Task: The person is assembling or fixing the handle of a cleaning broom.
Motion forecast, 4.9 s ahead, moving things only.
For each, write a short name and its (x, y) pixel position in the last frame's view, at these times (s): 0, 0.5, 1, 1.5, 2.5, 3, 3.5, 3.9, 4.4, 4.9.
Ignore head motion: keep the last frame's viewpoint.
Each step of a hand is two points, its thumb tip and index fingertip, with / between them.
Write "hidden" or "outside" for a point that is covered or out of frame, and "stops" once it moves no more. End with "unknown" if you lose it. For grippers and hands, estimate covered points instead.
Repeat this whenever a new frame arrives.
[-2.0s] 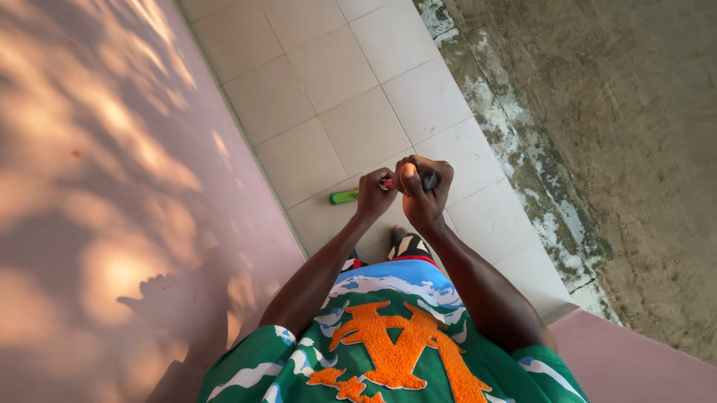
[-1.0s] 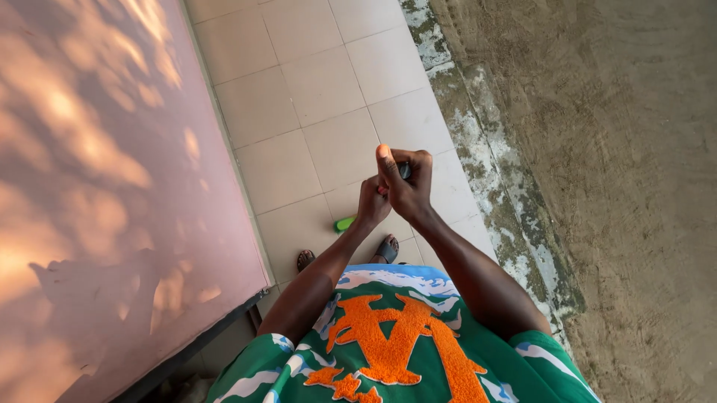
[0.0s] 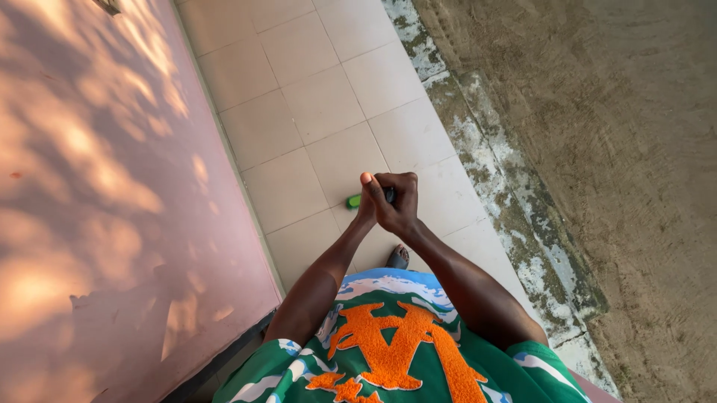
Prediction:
broom with green head and red handle: (356, 201) (352, 226) (380, 168) (404, 164) (440, 126) (494, 136) (520, 131) (509, 113) (522, 106) (497, 67)
left hand: (384, 172)/(385, 184) (407, 194)/(402, 198) (425, 168)/(414, 170) (446, 165)/(436, 163) (478, 126)/(467, 128) (517, 126)/(517, 127) (542, 116)/(531, 118) (526, 110)/(517, 111) (545, 98)/(538, 100) (525, 76)/(518, 75)
right hand: (365, 172)/(381, 197) (386, 151)/(395, 183) (419, 139)/(428, 169) (452, 132)/(454, 161) (496, 71)/(494, 102) (579, 62)/(578, 91) (605, 45)/(596, 73) (588, 57)/(584, 78) (612, 20)/(608, 55) outside/(575, 25)

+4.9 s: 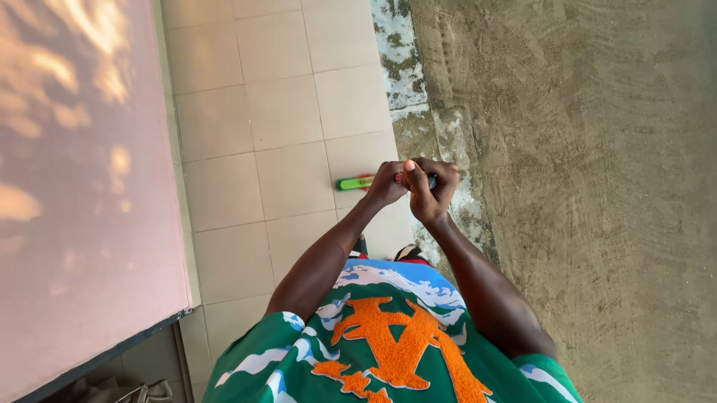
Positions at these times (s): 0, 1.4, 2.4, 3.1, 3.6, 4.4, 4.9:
broom with green head and red handle: (360, 182) (399, 102) (317, 149) (255, 156) (239, 167) (274, 145) (298, 85)
left hand: (414, 182)/(408, 178) (443, 102)/(439, 102) (360, 131)/(363, 130) (317, 151)/(309, 149) (308, 144)/(299, 148) (338, 124)/(333, 124) (354, 82)/(347, 86)
right hand: (409, 162)/(409, 184) (453, 60)/(451, 83) (329, 109)/(334, 124) (246, 138)/(258, 152) (228, 121)/(239, 141) (282, 79)/(294, 101) (322, 47)/(330, 60)

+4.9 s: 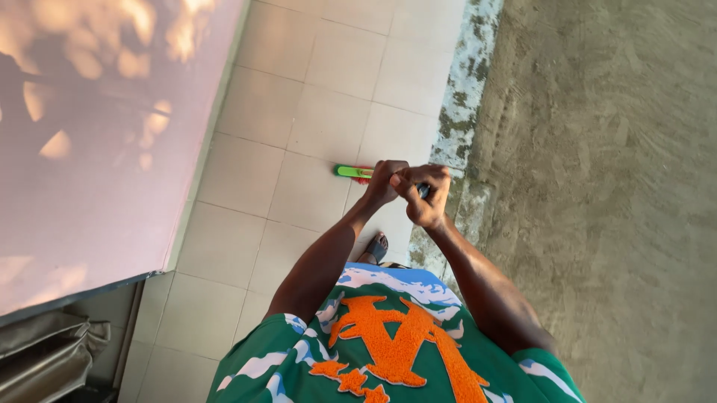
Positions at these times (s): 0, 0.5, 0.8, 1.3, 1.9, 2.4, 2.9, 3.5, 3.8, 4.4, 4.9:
broom with green head and red handle: (358, 172) (320, 205) (285, 181) (218, 216) (178, 184) (175, 163) (155, 168) (94, 113) (77, 153) (66, 123) (86, 60)
left hand: (411, 178)/(402, 177) (381, 179)/(374, 181) (344, 173)/(330, 177) (298, 177)/(290, 181) (260, 171)/(250, 172) (255, 153)/(248, 154) (243, 138)/(238, 134) (192, 129)/(182, 130) (178, 149)/(174, 147) (170, 131)/(166, 129) (182, 91)/(164, 95)
right hand: (398, 176)/(400, 186) (354, 169)/(362, 187) (303, 184)/(321, 193) (221, 157)/(234, 176) (148, 170)/(170, 184) (154, 136)/(177, 154) (129, 100)/(145, 120) (52, 101)/(70, 118) (36, 104)/(50, 123) (15, 82)/(30, 96) (36, 51)/(52, 65)

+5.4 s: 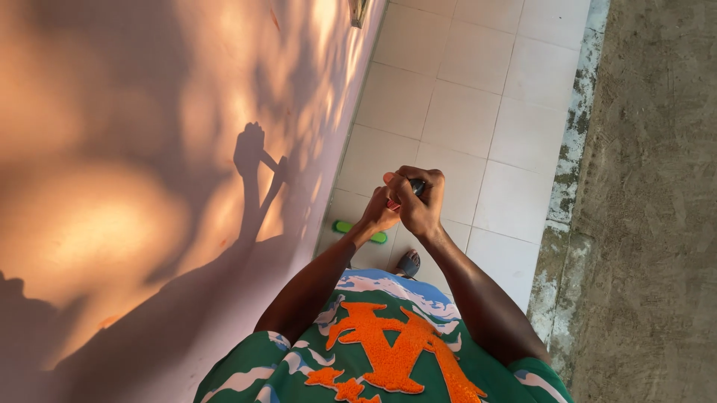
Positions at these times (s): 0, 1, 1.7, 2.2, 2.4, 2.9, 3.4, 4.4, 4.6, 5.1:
broom with green head and red handle: (346, 227) (350, 191) (418, 182) (473, 126) (465, 136) (484, 126) (512, 148) (568, 185) (599, 157) (601, 203)
left hand: (409, 208)/(402, 206) (413, 192)/(408, 189) (477, 186)/(470, 184) (505, 158)/(482, 158) (499, 167)/(487, 162) (520, 161)/(514, 157) (549, 173)/(538, 166) (597, 201)/(587, 194) (616, 177)/(588, 179) (627, 219)/(618, 210)
right hand: (397, 178)/(395, 196) (409, 158)/(404, 175) (501, 143)/(501, 163) (514, 165)/(526, 180) (524, 146)/(522, 158) (551, 123)/(544, 135) (621, 97)/(593, 132) (691, 147)/(671, 170) (676, 157)/(663, 177) outside/(709, 192)

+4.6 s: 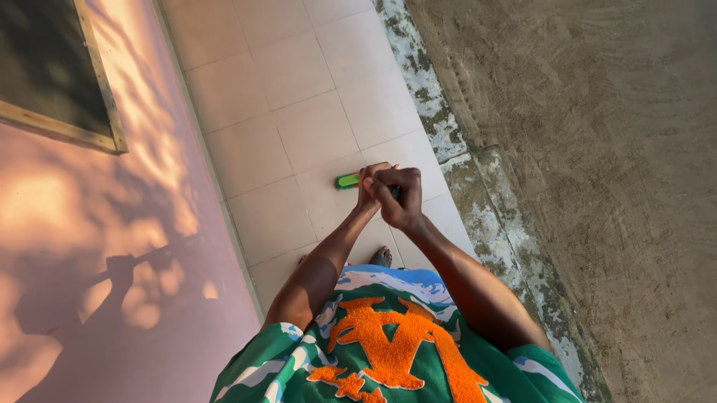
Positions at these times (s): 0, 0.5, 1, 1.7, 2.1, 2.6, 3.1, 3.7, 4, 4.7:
broom with green head and red handle: (351, 180) (377, 220) (407, 186) (427, 186) (429, 207) (444, 162) (482, 148) (524, 131) (527, 120) (479, 73)
left hand: (397, 167)/(379, 181) (430, 195)/(421, 190) (450, 184)/(439, 186) (465, 190)/(453, 189) (479, 195)/(472, 184) (487, 176)/(474, 172) (518, 157)/(506, 154) (555, 141)/(544, 136) (554, 131)/(544, 131) (512, 97)/(496, 100)
right hand: (373, 174)/(382, 191) (419, 166)/(419, 187) (448, 182)/(453, 201) (482, 177)/(478, 194) (493, 165)/(488, 183) (510, 134)/(504, 150) (560, 115)/(552, 128) (607, 101)/(598, 117) (622, 92)/(612, 105) (559, 56)/(554, 73)

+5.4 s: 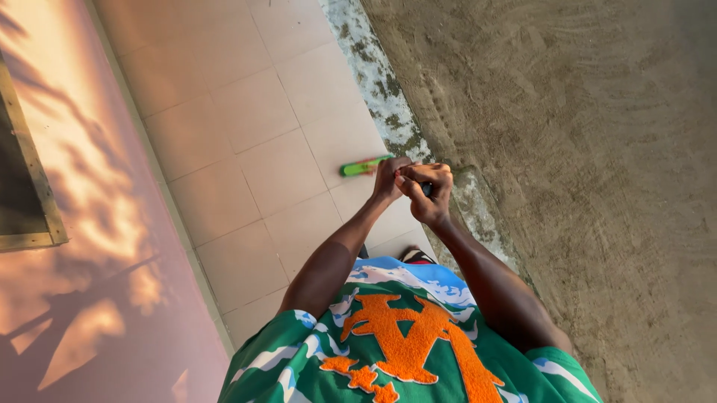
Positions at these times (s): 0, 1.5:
broom with green head and red handle: (366, 167) (392, 137)
left hand: (419, 165)/(401, 174) (430, 125)/(419, 130)
right hand: (404, 181)/(408, 188) (438, 103)/(438, 114)

